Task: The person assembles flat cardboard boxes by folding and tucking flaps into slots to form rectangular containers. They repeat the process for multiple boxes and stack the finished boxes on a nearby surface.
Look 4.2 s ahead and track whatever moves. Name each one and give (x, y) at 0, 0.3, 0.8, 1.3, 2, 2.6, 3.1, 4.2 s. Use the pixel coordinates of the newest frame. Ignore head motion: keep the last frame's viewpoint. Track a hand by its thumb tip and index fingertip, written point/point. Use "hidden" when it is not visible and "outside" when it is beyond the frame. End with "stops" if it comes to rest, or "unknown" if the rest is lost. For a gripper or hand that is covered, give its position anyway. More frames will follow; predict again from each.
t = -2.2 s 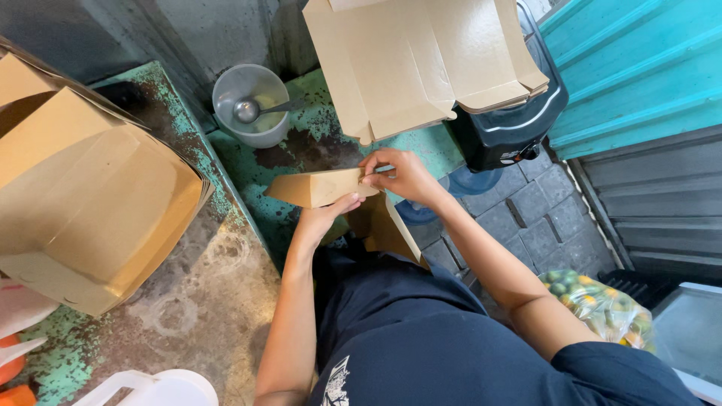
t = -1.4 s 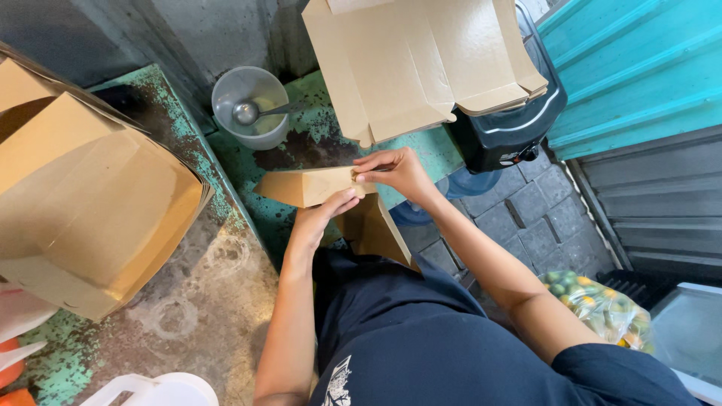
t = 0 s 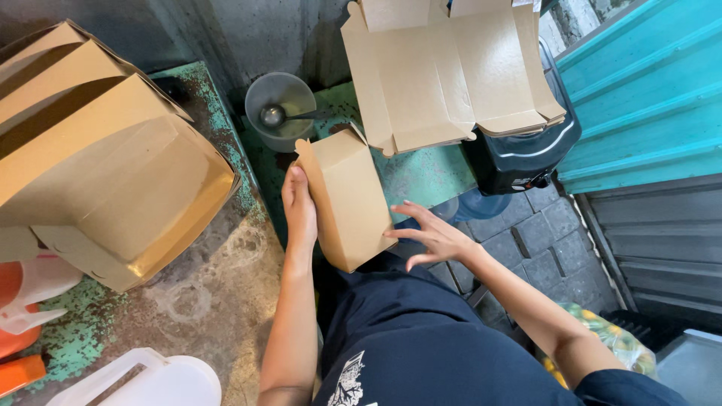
brown cardboard box with hinged lid: (347, 201) (347, 210) (349, 212) (364, 195) (351, 199) (354, 195) (359, 186) (346, 185)
left hand: (296, 170)/(315, 160) (325, 183)/(330, 196) (359, 202)/(360, 213) (386, 212)/(388, 204) (394, 213)/(393, 206) (394, 214)/(395, 210) (398, 216)/(400, 212) (379, 210)/(375, 205)
right hand: (405, 264)/(391, 232) (393, 192)/(384, 183) (363, 238)/(362, 236) (414, 215)/(410, 223) (416, 207)/(420, 209) (413, 214)/(421, 219) (411, 216)/(419, 217) (390, 191)/(383, 199)

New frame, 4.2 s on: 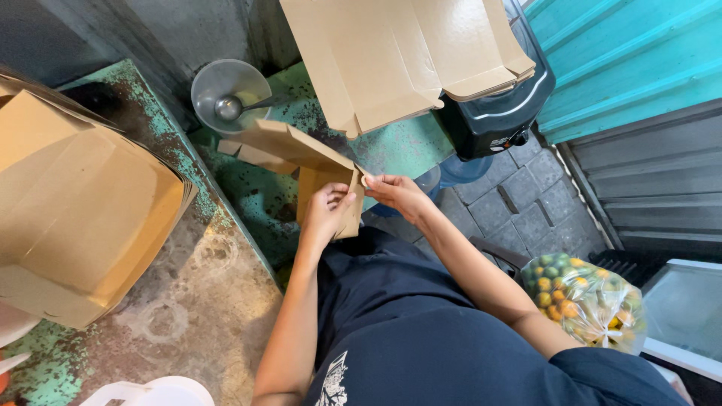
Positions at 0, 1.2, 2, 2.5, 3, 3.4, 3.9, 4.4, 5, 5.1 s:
brown cardboard box with hinged lid: (316, 171) (326, 173) (333, 164) (344, 173) (337, 182) (321, 186) (320, 180) (318, 172) (336, 168) (334, 168)
left hand: (355, 192)/(351, 187) (355, 183)/(352, 185) (359, 186)/(358, 186) (375, 199)/(370, 196) (386, 211)/(370, 198) (383, 209)/(365, 201) (380, 207)/(367, 197) (375, 195)/(367, 196) (333, 175)/(339, 170) (337, 180)/(339, 171)
right hand: (361, 172)/(356, 180) (369, 166)/(363, 167) (374, 176)/(373, 177) (364, 179)/(379, 154) (345, 171)/(334, 133) (338, 165)/(323, 122) (341, 164)/(326, 123) (352, 163)/(332, 131) (379, 178)/(358, 161) (378, 177)/(359, 159)

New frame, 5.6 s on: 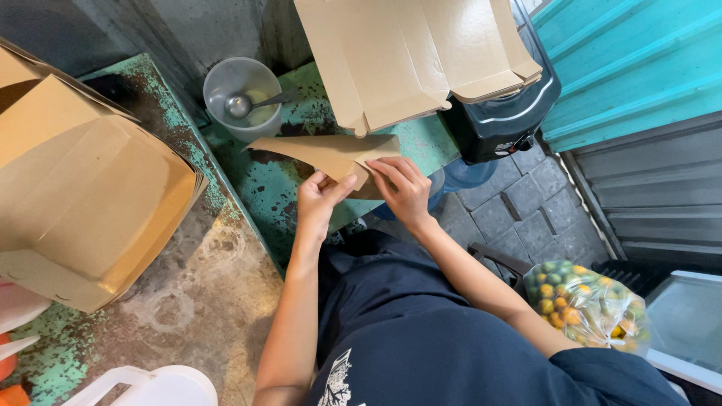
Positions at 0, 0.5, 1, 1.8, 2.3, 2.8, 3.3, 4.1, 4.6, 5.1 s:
brown cardboard box with hinged lid: (342, 161) (337, 161) (335, 165) (335, 167) (336, 166) (336, 168) (335, 167) (332, 162) (318, 179) (357, 170)
left hand: (350, 179)/(345, 167) (355, 174)/(345, 165) (348, 174)/(339, 170) (353, 178)/(341, 168) (355, 179)/(345, 170) (355, 182)/(344, 169) (346, 176)/(349, 167) (301, 173)/(300, 166) (275, 179)/(288, 180) (340, 169)/(330, 186)
right hand: (376, 172)/(373, 161) (375, 160)/(374, 153) (366, 167)/(366, 161) (363, 169)/(364, 163) (364, 172)/(364, 165) (365, 180)/(361, 166) (365, 181)/(366, 170) (366, 214)/(369, 190) (345, 178)/(339, 160) (363, 189)/(363, 182)

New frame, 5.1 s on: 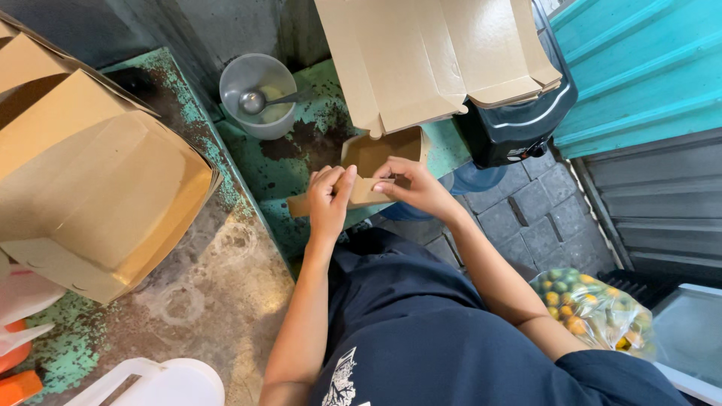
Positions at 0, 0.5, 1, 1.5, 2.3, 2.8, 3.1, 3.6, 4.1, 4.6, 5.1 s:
brown cardboard box with hinged lid: (370, 171) (372, 205) (397, 166) (382, 165) (373, 166) (374, 167) (377, 165) (383, 171) (385, 173) (389, 177) (382, 191)
left hand: (353, 170)/(342, 186) (352, 169)/(346, 179) (368, 192)/(367, 186) (375, 200)/(374, 195) (376, 200)/(374, 196) (376, 201)/(375, 197) (379, 197)/(377, 196) (377, 193)/(377, 191) (378, 192)/(372, 175) (376, 196)/(342, 137) (368, 200)/(320, 131)
right hand: (375, 190)/(375, 183) (379, 197)/(381, 188) (391, 206)/(387, 200) (389, 209)/(386, 202) (389, 210)/(384, 203) (388, 210)/(384, 203) (392, 207)/(386, 200) (393, 203)/(396, 197) (392, 201)/(392, 199) (388, 208)/(389, 197) (416, 193)/(419, 192)

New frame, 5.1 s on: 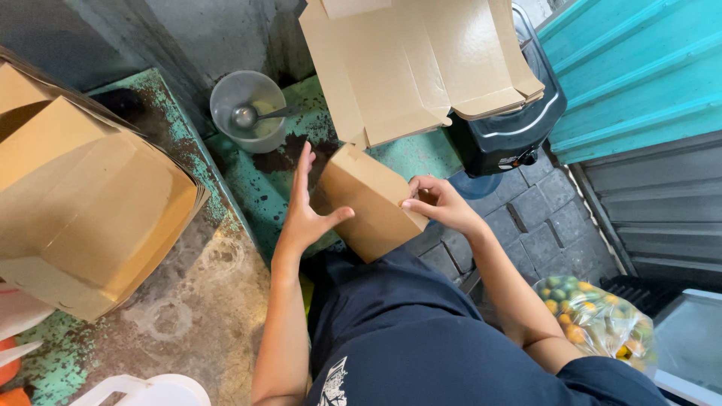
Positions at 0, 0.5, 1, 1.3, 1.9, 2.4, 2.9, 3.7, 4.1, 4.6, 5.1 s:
brown cardboard box with hinged lid: (370, 203) (383, 201) (368, 190) (374, 175) (367, 178) (353, 173) (347, 157) (322, 118) (88, 196) (102, 207) (62, 235)
left hand: (356, 212)/(306, 146) (347, 223)/(325, 199) (306, 180)/(299, 164) (353, 187)/(298, 144) (358, 189)/(278, 147) (342, 184)/(245, 163) (323, 180)/(292, 162) (46, 260)/(24, 218) (23, 303)/(16, 267) (68, 269)/(18, 262) (51, 283)/outside
right hand: (404, 204)/(407, 203) (438, 199)/(436, 184) (449, 183)/(426, 147) (450, 155)/(433, 135) (437, 158)/(421, 148) (424, 165)/(430, 126) (383, 182)/(414, 148) (361, 241)/(356, 237) (215, 252)/(175, 278) (189, 242)/(152, 264) (175, 156)/(148, 134)

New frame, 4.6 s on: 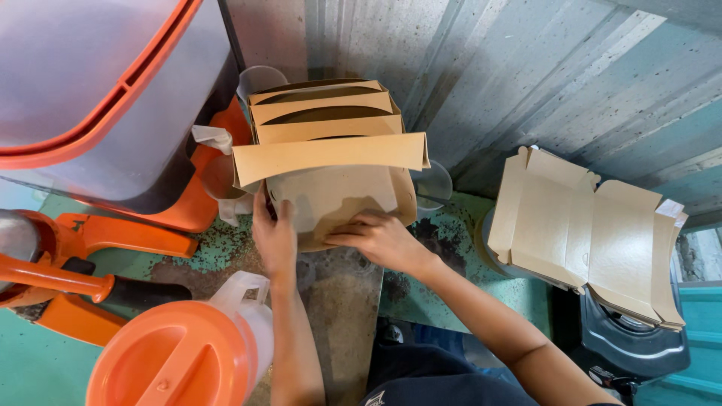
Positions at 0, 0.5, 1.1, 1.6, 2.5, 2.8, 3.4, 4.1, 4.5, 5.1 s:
brown cardboard box with hinged lid: (333, 186) (308, 185) (307, 187) (313, 189) (333, 180) (337, 187) (347, 247) (349, 255) (351, 256) (405, 250)
stack of nested brown cardboard boxes: (325, 116) (325, 116) (325, 116) (325, 116) (325, 116) (325, 116) (352, 164) (354, 173) (355, 173) (398, 188)
left hand: (284, 204)/(266, 181) (273, 205)/(246, 180) (265, 195)/(262, 192) (262, 203)/(252, 198) (272, 212)/(267, 189) (276, 207)/(264, 185) (299, 230)/(277, 220) (298, 234)/(293, 227) (295, 231)/(293, 224) (313, 222)/(300, 200)
right hand: (355, 241)/(328, 237) (396, 189)/(396, 168) (390, 168)/(394, 149) (389, 169)/(395, 160) (385, 172)/(392, 160) (385, 175)/(396, 157) (409, 220)/(408, 209) (398, 224)/(404, 217) (402, 220)/(410, 211) (409, 208)/(411, 194)

